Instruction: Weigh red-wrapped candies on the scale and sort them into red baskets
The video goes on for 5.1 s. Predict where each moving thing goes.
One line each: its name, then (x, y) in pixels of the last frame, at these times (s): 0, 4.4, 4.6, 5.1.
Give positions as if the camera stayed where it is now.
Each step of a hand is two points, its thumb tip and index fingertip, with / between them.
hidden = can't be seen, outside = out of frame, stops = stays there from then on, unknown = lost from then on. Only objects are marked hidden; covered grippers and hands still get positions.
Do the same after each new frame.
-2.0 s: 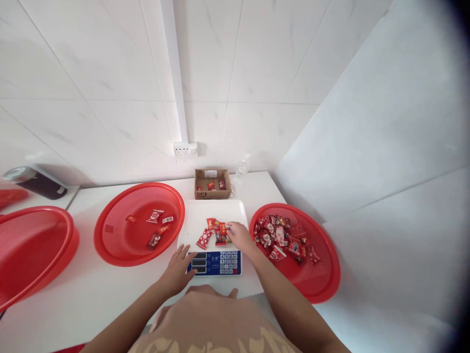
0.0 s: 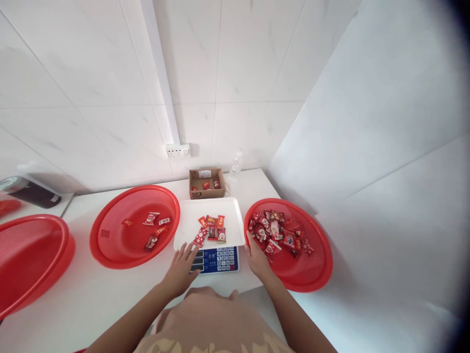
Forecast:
red plastic basket: (135, 227) hidden hidden (26, 276)
red plastic basket: (28, 263) (28, 263) (28, 263) (134, 226)
dark red wrapped candies: (151, 242) hidden hidden (50, 261)

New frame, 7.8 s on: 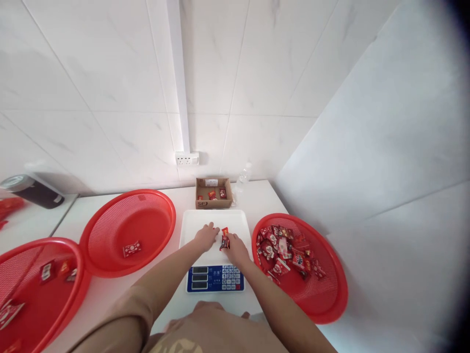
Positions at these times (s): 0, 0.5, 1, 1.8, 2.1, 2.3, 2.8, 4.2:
bunch of red wrapped candies: (225, 239) (218, 242) (212, 247) (198, 244) (198, 245) (199, 247) (199, 265) (138, 227)
left hand: (214, 240)/(220, 236) (215, 237)/(211, 237) (213, 237)/(212, 235) (196, 230)/(205, 232) (195, 233)/(200, 232) (197, 237)/(201, 234) (205, 245)/(209, 244) (159, 239)/(168, 232)
right hand: (225, 248)/(224, 238) (217, 251)/(217, 243) (211, 258)/(208, 244) (220, 243)/(216, 232) (220, 249)/(213, 242) (221, 241)/(217, 237) (202, 271)/(194, 266) unknown

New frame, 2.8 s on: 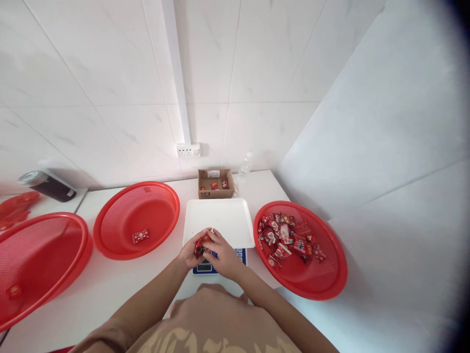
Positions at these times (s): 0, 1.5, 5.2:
bunch of red wrapped candies: (202, 248) (141, 215) (141, 215)
left hand: (207, 231)/(212, 229) (165, 225)/(173, 220) (202, 259)/(204, 249)

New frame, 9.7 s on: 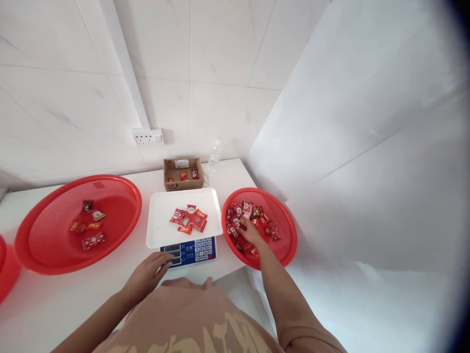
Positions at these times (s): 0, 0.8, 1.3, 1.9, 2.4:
red plastic basket: (79, 224) (79, 224) (79, 224) (68, 256) (43, 329)
red candy with white pattern: (93, 240) (93, 240) (93, 240) (69, 267) (37, 318)
bunch of red wrapped candies: (90, 218) (90, 218) (90, 218) (82, 234) (87, 297)
long pink candy packet: (248, 209) (250, 222) (246, 233) stops
left hand: (169, 263)/(174, 258) (167, 269)/(174, 265) (147, 251)/(148, 237) (15, 283)/outside outside
right hand: (237, 226)/(240, 215) (249, 237)/(249, 229) (243, 246)/(243, 235) stops

